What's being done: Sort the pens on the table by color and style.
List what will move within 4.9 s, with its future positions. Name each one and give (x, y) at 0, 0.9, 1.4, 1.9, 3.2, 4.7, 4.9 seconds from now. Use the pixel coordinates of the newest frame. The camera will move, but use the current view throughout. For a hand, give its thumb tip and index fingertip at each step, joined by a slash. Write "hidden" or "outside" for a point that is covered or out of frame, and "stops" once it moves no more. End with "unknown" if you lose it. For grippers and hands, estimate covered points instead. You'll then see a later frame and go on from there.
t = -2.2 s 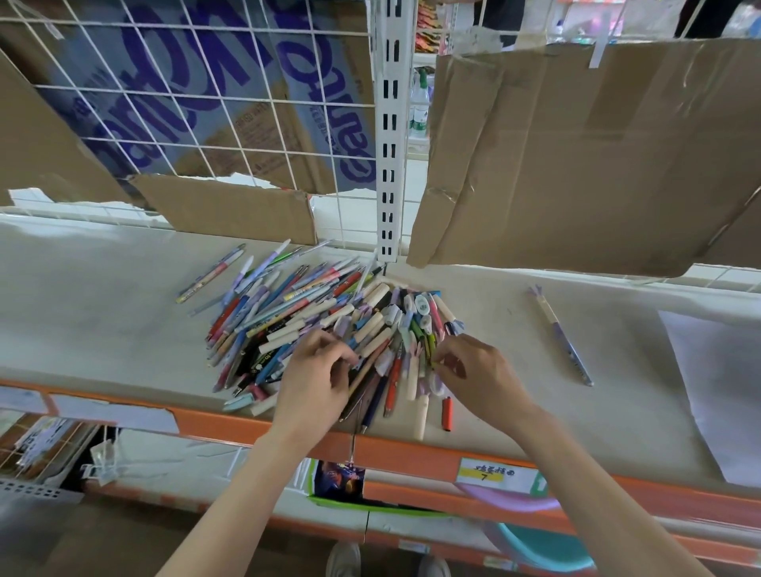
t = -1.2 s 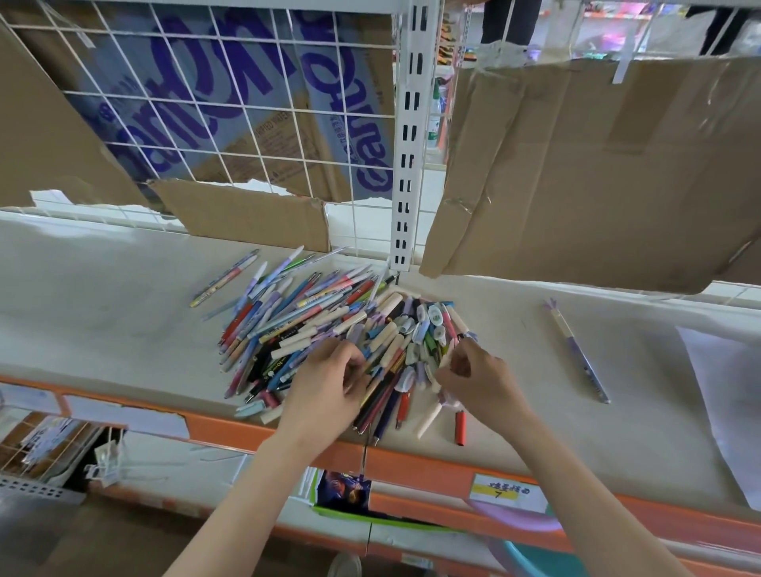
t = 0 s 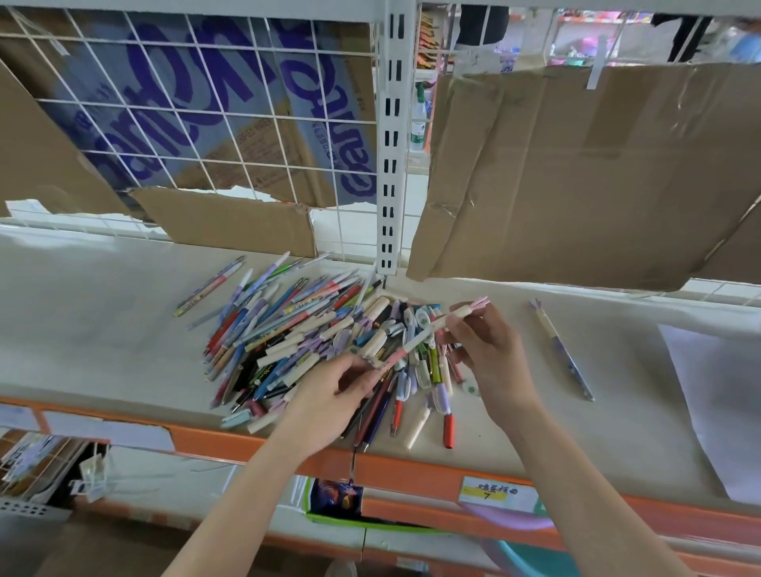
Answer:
pink and yellow pen with cream cap: (398, 353) (437, 338) (446, 336) (430, 344) hidden (531, 353) (531, 353)
left hand: (377, 373)/(380, 378) (427, 343)/(428, 366) (440, 342)/(439, 362) (425, 347)/(425, 374) (362, 355)/(359, 354) (387, 360)/(387, 362) (402, 354)/(400, 365)
right hand: (450, 321)/(450, 323) (462, 315)/(460, 329) (470, 299)/(467, 313) (517, 267)/(508, 279) (508, 325)/(508, 308) (452, 307)/(429, 333) (438, 312)/(423, 339)

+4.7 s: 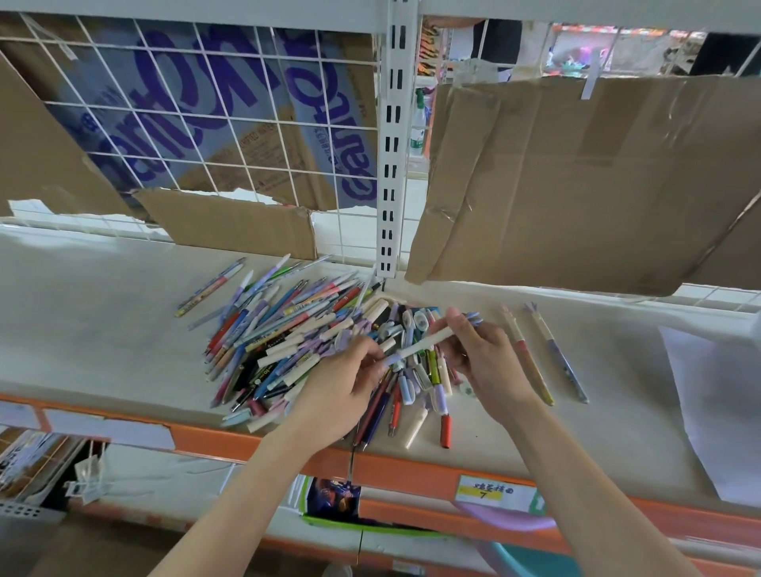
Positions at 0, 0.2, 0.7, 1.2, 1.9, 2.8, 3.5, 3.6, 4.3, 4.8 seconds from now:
pink and yellow pen with cream cap: (527, 355) (527, 355) (527, 355) (555, 362) (552, 356) stops
blue patterned pen with cream cap: (398, 356) (404, 354) (422, 335) (489, 331) (500, 340) stops
left hand: (386, 361)/(386, 362) (401, 355)/(399, 366) (408, 333)/(406, 348) (354, 361)/(359, 357) (384, 382)/(368, 376) (381, 386)/(371, 374) (391, 361)/(397, 360) (390, 361)/(398, 360) (383, 358)/(390, 357) (390, 362)/(396, 359)
right hand: (450, 309)/(428, 335) (436, 314)/(422, 340) (432, 301)/(423, 328) (489, 333)/(496, 330) (468, 344)/(462, 345) (448, 359)/(466, 377) (448, 336)/(442, 336) (446, 337)/(440, 337) (451, 323)/(460, 338) (425, 345)/(423, 343)

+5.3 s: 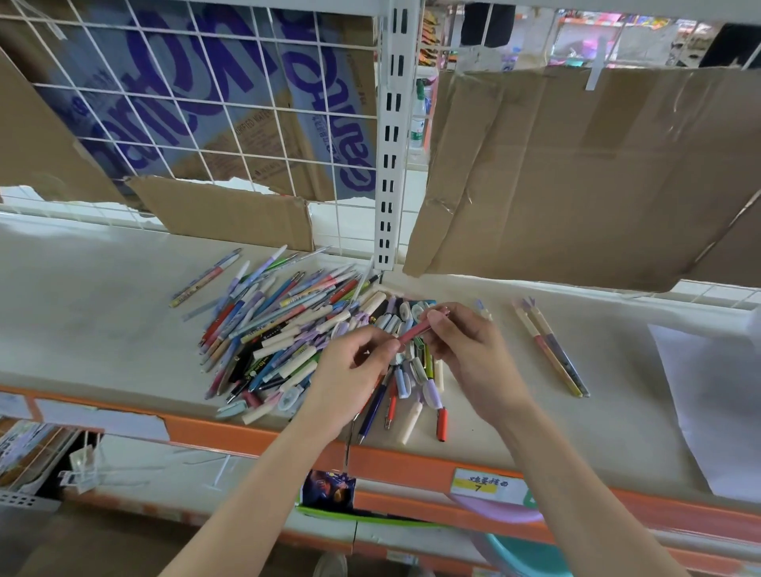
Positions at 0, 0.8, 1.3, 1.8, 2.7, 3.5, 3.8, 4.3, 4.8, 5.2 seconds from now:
dark red pen: (401, 340) (479, 317) (508, 331) (514, 353) stops
bright red pen: hidden hidden hidden (370, 357) (391, 365) (407, 362) (424, 359) (507, 313) (518, 340) (527, 363)
red pen cap: (441, 425) (441, 425) (441, 425) (444, 421) (445, 343) (430, 344) (441, 346) hidden hidden hidden
left hand: (395, 342)/(404, 353) (375, 370)/(370, 372) (385, 378)/(374, 367) (370, 364)/(357, 367) (383, 370)/(398, 367) (396, 367)/(408, 379) (414, 371)/(421, 386) (380, 350)/(384, 343) (349, 373)/(351, 368) (321, 371)/(327, 369)
right hand: (428, 315)/(417, 325) (470, 309)/(470, 306) (500, 332)/(509, 322) (428, 397)/(439, 391) (455, 332)/(449, 330) (434, 328)/(427, 335) (447, 325)/(446, 341) (505, 307)/(509, 313) (461, 322)/(457, 324) (435, 319)/(440, 328)

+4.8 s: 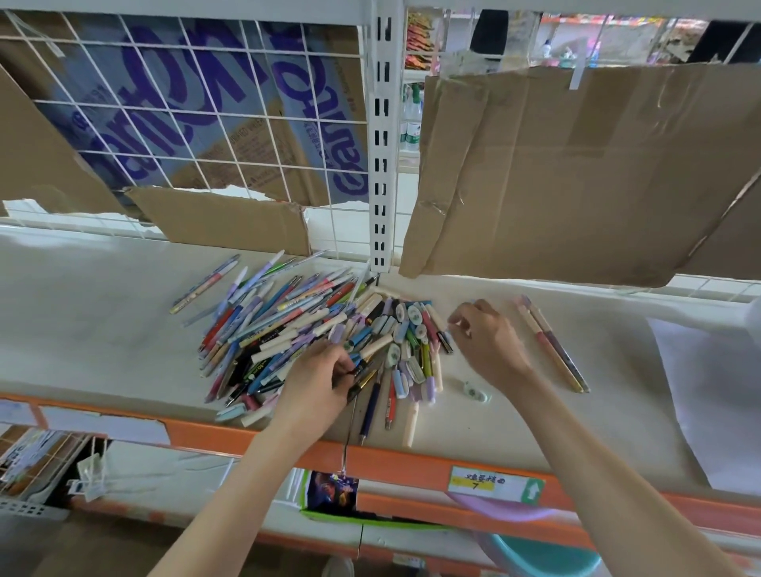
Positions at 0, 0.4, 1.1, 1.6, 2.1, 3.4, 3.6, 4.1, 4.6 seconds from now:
bright red pen: (513, 339) (523, 361) stops
pink pen: hidden hidden hidden hidden hidden (363, 314) (367, 314) (384, 317) (373, 317)
left hand: (347, 374)/(348, 369) (318, 373)/(325, 370) (271, 321)/(280, 311) (272, 317)/(270, 313) (270, 298)/(270, 295) (350, 317)/(364, 314) (356, 317)/(366, 312) (377, 329)/(377, 337) (363, 322)/(379, 346)
right hand: (457, 321)/(453, 324) (431, 319)/(436, 328) (393, 343)/(397, 341) (395, 342)/(397, 342) (396, 342)/(397, 341) (401, 308)/(396, 321) (409, 303)/(399, 316) (405, 291)/(398, 309) (402, 296)/(383, 304)

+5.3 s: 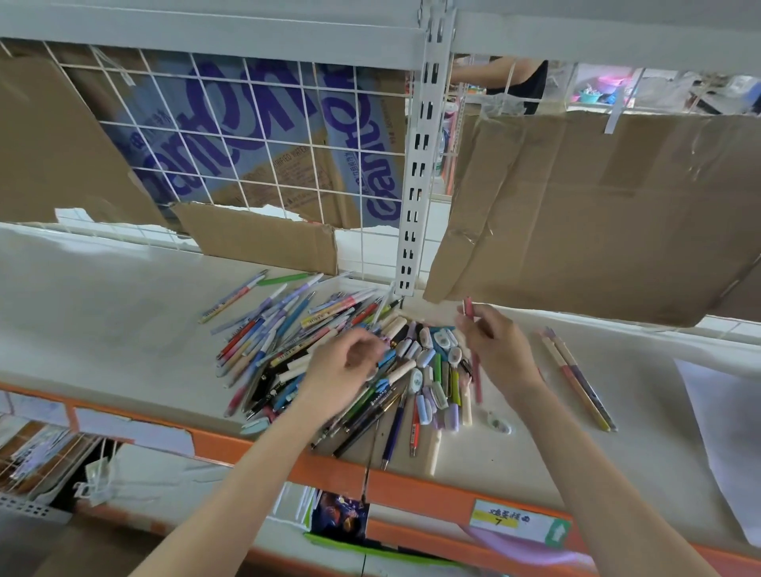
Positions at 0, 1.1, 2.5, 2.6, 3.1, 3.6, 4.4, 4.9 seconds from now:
pink pen: (473, 351) (540, 377) stops
second pink and yellow pen with cream cap: (333, 309) (352, 305) (426, 355) (430, 354) (500, 365) (510, 389) hidden hidden
black pen with gold trim: hidden hidden hidden hidden hidden hidden (386, 397) (395, 365)
black pen cap: hidden hidden hidden hidden hidden hidden (474, 370) (456, 351)
left hand: (382, 351)/(387, 349) (345, 305)/(337, 310) (416, 366)/(413, 370) (422, 362)/(418, 367) (387, 346)/(394, 341) (387, 386)/(377, 382) (388, 401)/(376, 381) (394, 375)/(391, 375)
right hand: (457, 316)/(455, 315) (466, 374)/(475, 386) (456, 330)/(450, 342) (458, 327)/(452, 338) (478, 322)/(486, 309) (489, 348)/(486, 342) (472, 369)/(480, 363) (468, 349)/(459, 345)

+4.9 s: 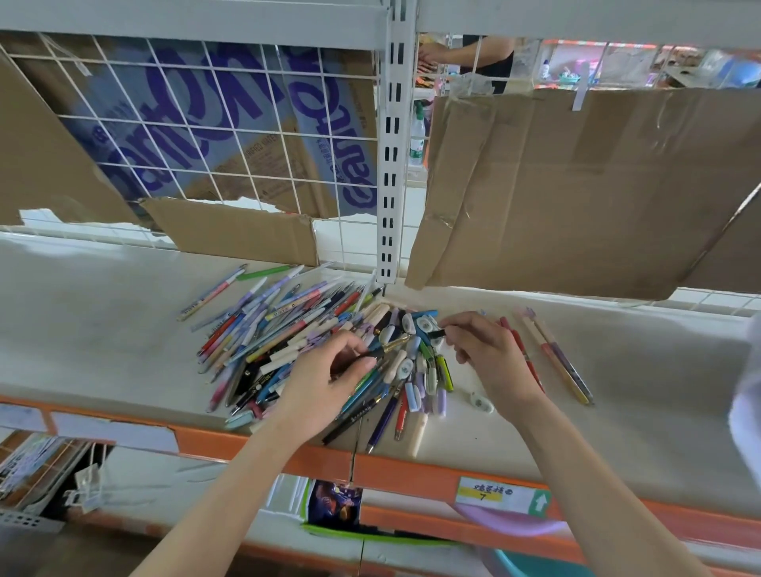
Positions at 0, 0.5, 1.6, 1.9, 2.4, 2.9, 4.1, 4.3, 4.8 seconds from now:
black pen with gold trim: (376, 351) (371, 351) (337, 345) (337, 345) (336, 355) (337, 349) (371, 338) (384, 328) (442, 335)
black pen cap: (436, 334) (426, 332) (456, 362) hidden hidden hidden hidden hidden hidden
left hand: (375, 360)/(372, 360) (374, 358)/(373, 353) (338, 345)/(340, 351) (342, 348)/(343, 352) (336, 355)/(334, 356) (335, 352)/(333, 356) (367, 339)/(367, 364) (375, 330)/(385, 356) (404, 351)/(408, 362)
right hand: (448, 331)/(439, 328) (438, 324)/(424, 323) (452, 357)/(465, 358) (410, 333)/(408, 338) (394, 319)/(373, 314) (393, 323)/(383, 322) (394, 304)/(381, 309) (395, 296)/(386, 300) (433, 305)/(442, 286)

